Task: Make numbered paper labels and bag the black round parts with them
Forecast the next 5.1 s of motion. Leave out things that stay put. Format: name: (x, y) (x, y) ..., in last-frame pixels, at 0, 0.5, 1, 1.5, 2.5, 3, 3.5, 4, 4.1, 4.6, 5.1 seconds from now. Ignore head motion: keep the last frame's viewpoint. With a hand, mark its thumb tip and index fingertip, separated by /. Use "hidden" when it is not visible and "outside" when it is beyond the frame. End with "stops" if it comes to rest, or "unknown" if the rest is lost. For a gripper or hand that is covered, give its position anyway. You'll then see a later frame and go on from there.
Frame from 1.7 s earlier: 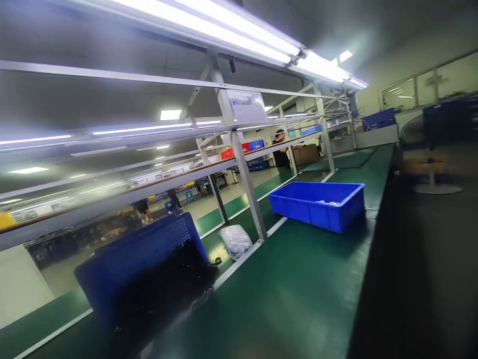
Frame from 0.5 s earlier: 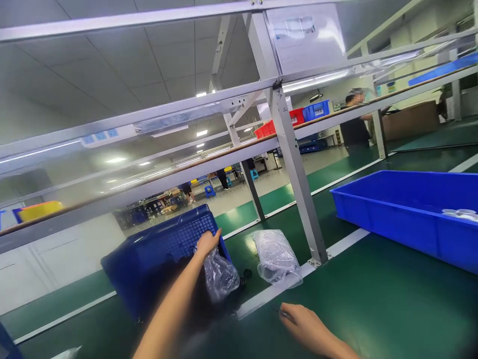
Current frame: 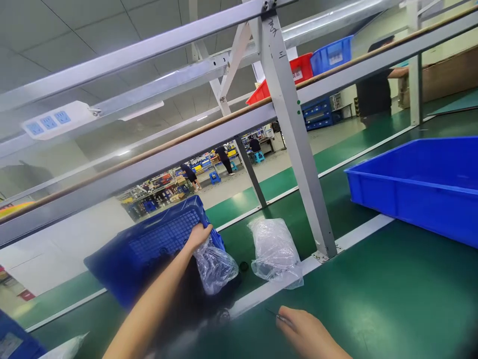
blue perforated crate of black parts: (149, 254) (172, 246) (186, 242) stops
empty clear plastic bag: (214, 267) (207, 283) (207, 291) stops
left hand: (214, 224)/(211, 230) (209, 234)/(205, 242) (209, 237)/(202, 247) (210, 237)/(202, 247) (210, 237)/(200, 247) (210, 237)/(198, 246) (210, 237)/(201, 246) (210, 237)/(203, 245) (210, 236)/(204, 244) (209, 236)/(204, 244) (209, 237)/(201, 247)

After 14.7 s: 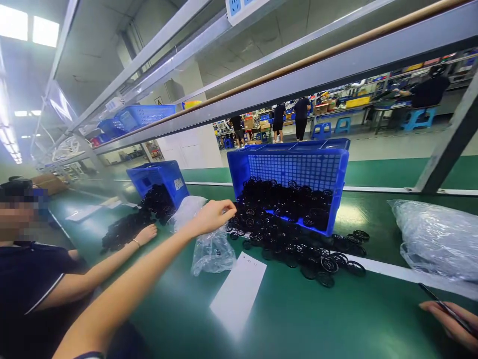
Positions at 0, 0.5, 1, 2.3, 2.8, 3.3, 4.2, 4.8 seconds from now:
empty clear plastic bag: (212, 249) (270, 288) (428, 343) (436, 329) stops
black pen: hidden (309, 299) outside hidden hidden outside outside outside
white paper sheet: (239, 294) (239, 294) (244, 294) hidden hidden (336, 334) outside (337, 357)
left hand: (238, 212)/(238, 217) (261, 225)/(270, 234) (230, 299)/(239, 284) unknown

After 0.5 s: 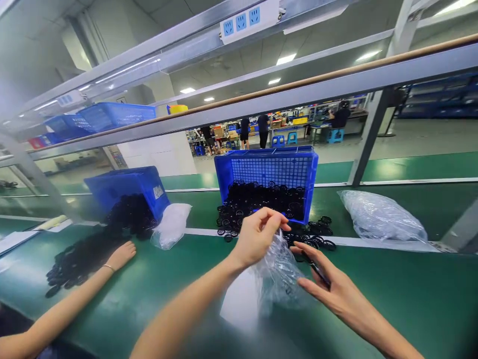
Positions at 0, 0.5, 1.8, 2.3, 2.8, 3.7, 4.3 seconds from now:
empty clear plastic bag: (279, 274) (385, 282) (387, 272) stops
black pen: (318, 271) (417, 261) hidden hidden outside outside outside
white paper sheet: (242, 300) (248, 291) hidden hidden (335, 296) (328, 323) (330, 320)
left hand: (278, 214)/(284, 222) (241, 297)/(246, 281) unknown
right hand: (297, 273)/(293, 254) (356, 249)/(357, 262) unknown

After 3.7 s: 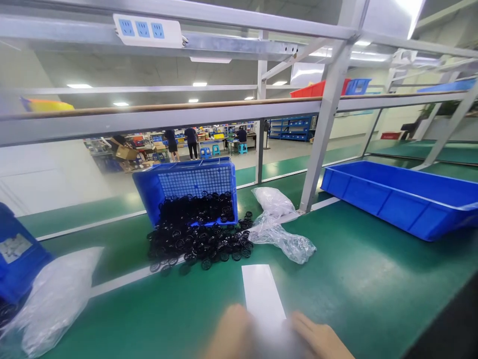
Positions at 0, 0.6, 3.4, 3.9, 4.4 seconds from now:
black pen: (308, 309) (295, 320) hidden hidden hidden
left hand: (251, 334)/(258, 334) (248, 315)/(248, 321) unknown
right hand: (306, 344)/(288, 337) (285, 316)/(292, 330) unknown

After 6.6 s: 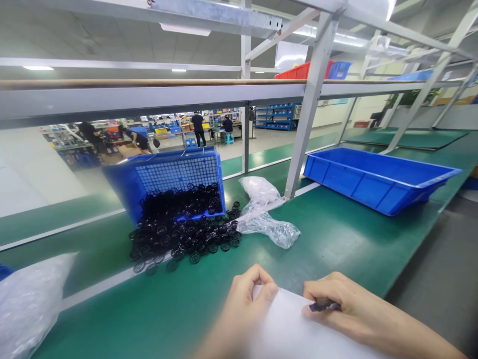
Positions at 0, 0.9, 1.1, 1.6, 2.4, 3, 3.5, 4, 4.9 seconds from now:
black pen: (323, 306) (350, 313) (350, 313) (354, 315) (341, 275) (314, 282) hidden hidden (295, 325)
white paper sheet: (300, 329) (307, 326) (307, 327) (309, 328) (309, 291) (277, 283) (271, 315) (270, 308) (269, 308)
small white paper strip: hidden hidden hidden hidden (218, 320) (219, 302) stops
left hand: (276, 283)/(272, 296) (269, 279)/(267, 290) (269, 279)/(267, 290) (271, 280)/(269, 291) (227, 290)/(231, 289) (257, 278)/(264, 282) (251, 335)/(257, 340) (252, 338)/(254, 336) (245, 323)/(249, 327)
right hand: (299, 309)/(326, 320) (324, 312)/(350, 330) (326, 312)/(351, 330) (330, 309)/(356, 318) (320, 273)/(337, 291) (299, 281)/(294, 282) (317, 346)/(292, 333) (300, 336)/(300, 341) (295, 324)/(301, 335)

